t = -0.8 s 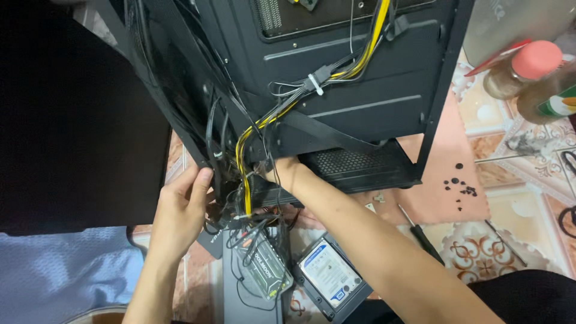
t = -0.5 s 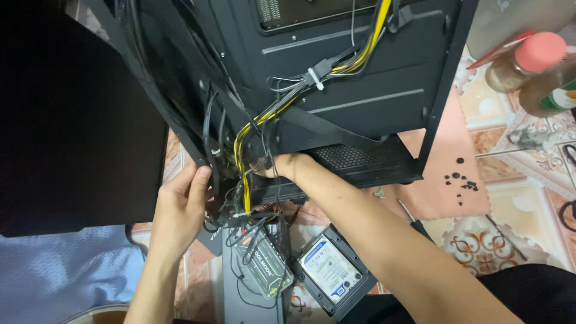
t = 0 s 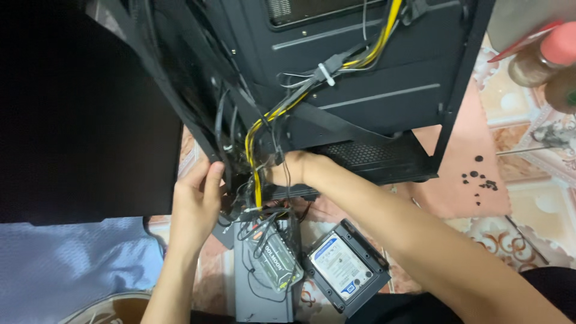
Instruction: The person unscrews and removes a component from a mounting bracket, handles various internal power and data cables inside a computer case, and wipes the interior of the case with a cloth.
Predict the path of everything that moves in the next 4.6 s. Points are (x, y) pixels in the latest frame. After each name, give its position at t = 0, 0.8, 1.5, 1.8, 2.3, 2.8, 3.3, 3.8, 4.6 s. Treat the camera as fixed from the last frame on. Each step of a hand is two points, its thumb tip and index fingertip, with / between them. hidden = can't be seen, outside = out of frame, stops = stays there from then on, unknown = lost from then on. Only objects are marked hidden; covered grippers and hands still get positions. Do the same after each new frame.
white wiping cloth: hidden hidden hidden (315, 174) (372, 161) (395, 205) (418, 298) (433, 291) (330, 212)
left hand: (218, 165)/(225, 156) (226, 168)/(235, 169) (224, 167)/(233, 168) (224, 168)/(233, 170) (223, 168)/(232, 166) (194, 189)/(167, 166) (395, 291)/(401, 283) (421, 281)/(415, 273) (219, 209)/(219, 195)
right hand: (301, 147)/(313, 140) (276, 166)/(284, 161) (278, 196)/(291, 199) (343, 185)/(322, 187) (398, 181)/(387, 179) (434, 202)/(406, 182) (447, 301)/(426, 268) (458, 294)/(435, 261) (341, 227)/(330, 207)

